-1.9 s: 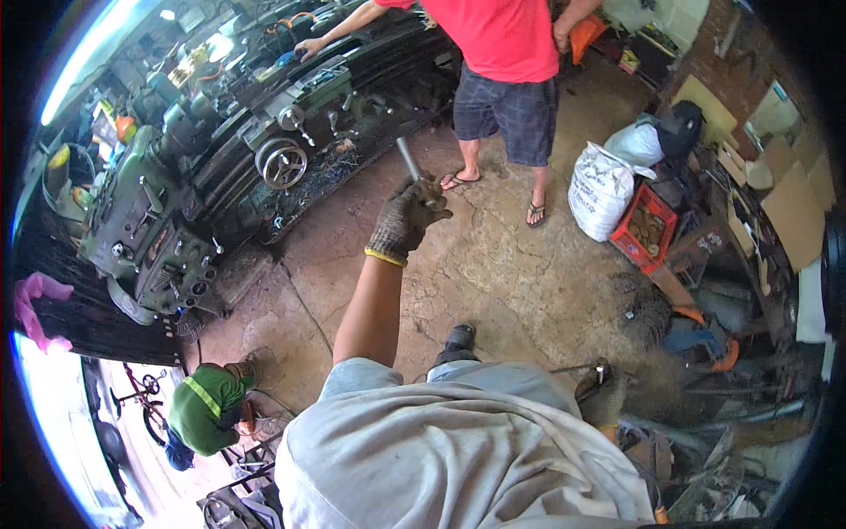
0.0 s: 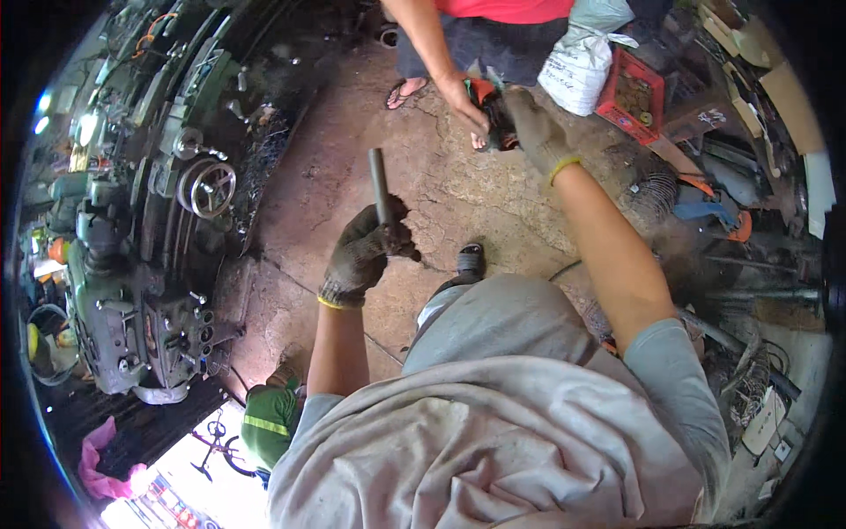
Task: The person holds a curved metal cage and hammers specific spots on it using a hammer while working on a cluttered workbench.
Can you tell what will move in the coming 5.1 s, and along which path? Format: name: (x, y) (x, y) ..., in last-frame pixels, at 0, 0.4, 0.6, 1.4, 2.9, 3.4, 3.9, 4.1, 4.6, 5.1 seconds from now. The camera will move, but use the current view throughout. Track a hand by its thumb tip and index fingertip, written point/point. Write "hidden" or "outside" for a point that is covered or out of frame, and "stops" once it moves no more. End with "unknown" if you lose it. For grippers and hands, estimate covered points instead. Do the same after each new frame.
short steel rod: (381, 193) (419, 195) (483, 189) (652, 279) hidden hidden hidden hidden hidden hidden
left hand: (393, 234)/(403, 206) (416, 233)/(445, 206) (463, 220)/(499, 212) (644, 247)/(636, 263) (680, 159)/(679, 162) (689, 141)/(686, 144) (709, 237)/(705, 245) (725, 240)/(720, 248) (666, 215)/(668, 226) (654, 281)/(654, 275)
right hand: (512, 89)/(498, 88) (570, 187)/(559, 179) (576, 224)/(572, 210) (638, 292)/(637, 284) (590, 299)/(589, 300) (610, 296)/(609, 298) (608, 277)/(609, 279) (609, 265)/(603, 266) (577, 294)/(568, 292) (495, 340)/(496, 343)

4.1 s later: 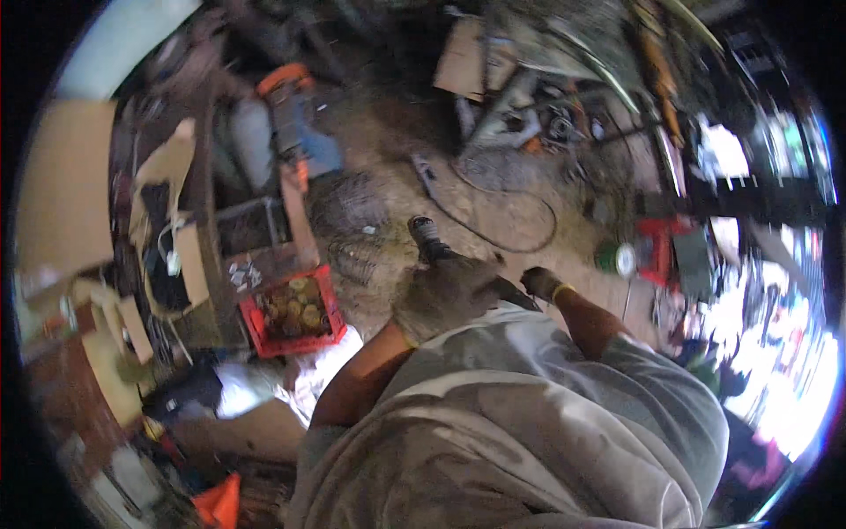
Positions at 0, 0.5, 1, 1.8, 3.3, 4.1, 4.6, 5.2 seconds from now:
black power cord: hidden hidden hidden (620, 67) (593, 57) (556, 65) (581, 26) (573, 53)
left hand: (495, 289)/(492, 266) (458, 293)/(455, 266) (537, 265)/(515, 247) (543, 15)/(520, 6) outside outside outside outside
right hand: (523, 284)/(523, 283) (566, 303)/(563, 303) (610, 314)/(610, 310) (655, 117)/(651, 99) (642, 105)/(646, 82) (613, 91)/(614, 95) (638, 64)/(641, 67) (644, 109)/(646, 97)

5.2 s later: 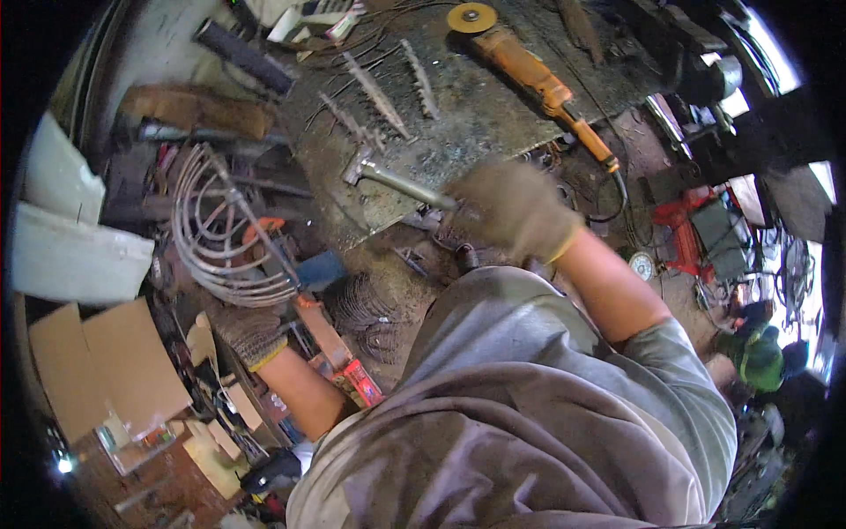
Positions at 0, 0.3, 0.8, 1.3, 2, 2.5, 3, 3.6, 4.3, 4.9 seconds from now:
curved metal wire cage: (227, 231) (258, 274) (306, 301) (291, 275) (301, 250) (333, 248) (339, 283) (283, 302) (288, 297) (283, 264)
steel-handled hammer: (403, 185) (403, 185) (403, 185) (403, 185) (427, 165) (605, 81) (605, 88) (604, 98) stops
orange angle grinder: (526, 74) (526, 74) (526, 74) (526, 74) (526, 74) (526, 74) (522, 65) (377, 144) (351, 165) (371, 166)
black power cord: (398, 162) (398, 190) (393, 190) (378, 231) (369, 251) (369, 251) (369, 251) (369, 251) (369, 251) hidden
left hand: (197, 283)/(216, 241) (223, 328)/(235, 296) (265, 352)/(277, 319) (250, 317)/(265, 293) (249, 291)/(269, 268) (277, 298)/(293, 273) (297, 339)/(301, 310) (259, 344)/(266, 319) (255, 345)/(265, 323) (223, 341)/(232, 311)
right hand: (478, 211)/(480, 185) (581, 148)/(600, 126) (435, 202)/(442, 176) (430, 261)/(439, 244) (479, 204)/(480, 177) (618, 104)/(617, 85) (514, 90)/(526, 46) (401, 178)/(404, 110) (350, 185)/(366, 158) (535, 80)/(554, 49)

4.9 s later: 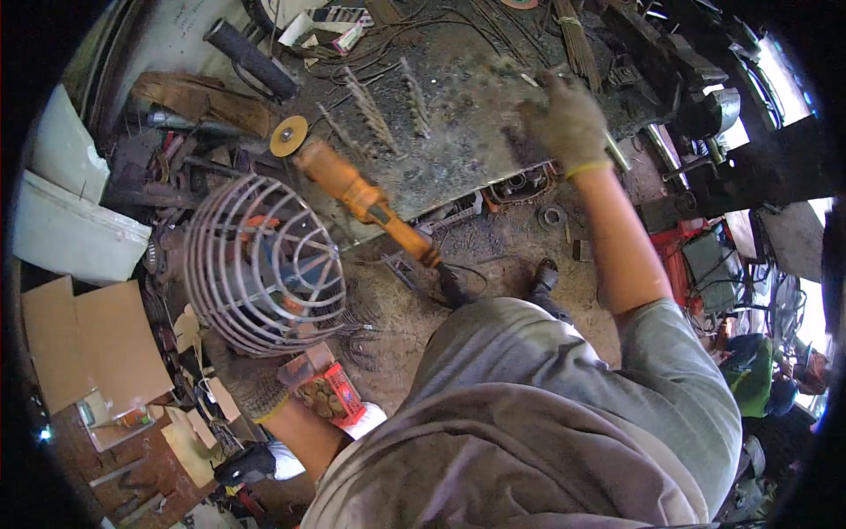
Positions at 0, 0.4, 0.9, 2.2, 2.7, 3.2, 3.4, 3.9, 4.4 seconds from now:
curved metal wire cage: (264, 267) (469, 123) (575, 125) (565, 105) (581, 132) (600, 147) (625, 149) (612, 176) (639, 202)
steel-handled hammer: (595, 130) (575, 97) (701, 143) (693, 159) (687, 161) (708, 158) (674, 148) (741, 181) (696, 199)
left hand: (206, 333)/(217, 306) (371, 185)/(352, 157) (508, 159)/(481, 146) (484, 98)/(522, 89) (484, 136)/(518, 117) (514, 149)/(502, 128) (639, 178)/(610, 105) (582, 169)/(547, 145) (628, 202)/(597, 192)
right hand: (516, 104)/(539, 73) (565, 100)/(569, 81) (687, 146)/(666, 128) (681, 165)/(666, 141) (672, 171)/(656, 143) (691, 175)/(676, 144) (665, 185)/(663, 151) (720, 183)/(713, 155) (679, 207)/(679, 188)

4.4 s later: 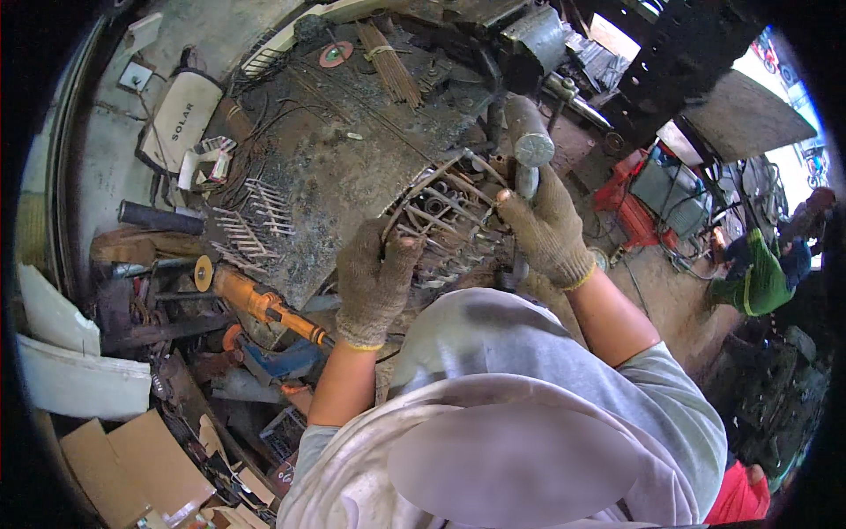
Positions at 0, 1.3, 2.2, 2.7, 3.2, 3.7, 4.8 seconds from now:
curved metal wire cage: (447, 218) (493, 209) (356, 217) (339, 201) (365, 181) (367, 178) (370, 174)
steel-handled hammer: (527, 169) (583, 237) (523, 237) (452, 224) (454, 208) (448, 206) (445, 194)
left hand: (418, 233)/(402, 232) (481, 221)/(462, 225) (363, 172)/(342, 171) (326, 158)/(303, 164) (385, 133)/(358, 139) (382, 129)/(354, 131) (379, 134)/(354, 138)
right hand: (499, 195)/(507, 168) (586, 259)/(572, 227) (521, 252)/(523, 230) (447, 239)/(452, 230) (453, 217)/(449, 206) (445, 222)/(441, 212) (436, 203)/(434, 201)

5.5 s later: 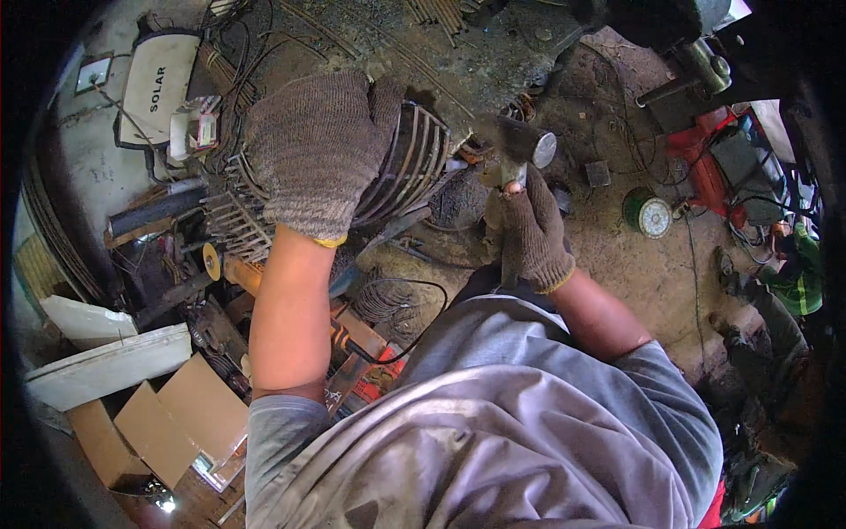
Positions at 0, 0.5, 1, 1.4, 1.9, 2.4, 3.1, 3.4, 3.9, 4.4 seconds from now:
curved metal wire cage: (389, 159) (320, 200) (330, 206) (294, 184) (297, 188) (304, 206) (370, 164) (378, 150) (369, 147) (380, 164)
steel-handled hammer: (514, 172) (555, 178) (539, 186) (545, 179) (546, 174) (544, 168) (531, 184) (524, 188) (514, 194) (504, 192)
left hand: (390, 87)/(351, 97) (251, 154)/(244, 165) (256, 165)/(248, 168) (163, 172)/(191, 164) (164, 169)/(192, 181) (213, 221)/(203, 233) (383, 109)/(336, 110) (396, 77)/(347, 87) (365, 93)/(338, 77) (365, 105)/(336, 108)
right hand: (506, 184)/(497, 165) (546, 192)/(535, 174) (531, 201)/(522, 184) (536, 193)/(526, 174) (540, 188)/(527, 169) (531, 188)/(523, 168) (516, 201)/(512, 181) (509, 204)/(504, 192) (504, 210)/(502, 189) (497, 210)/(494, 186)

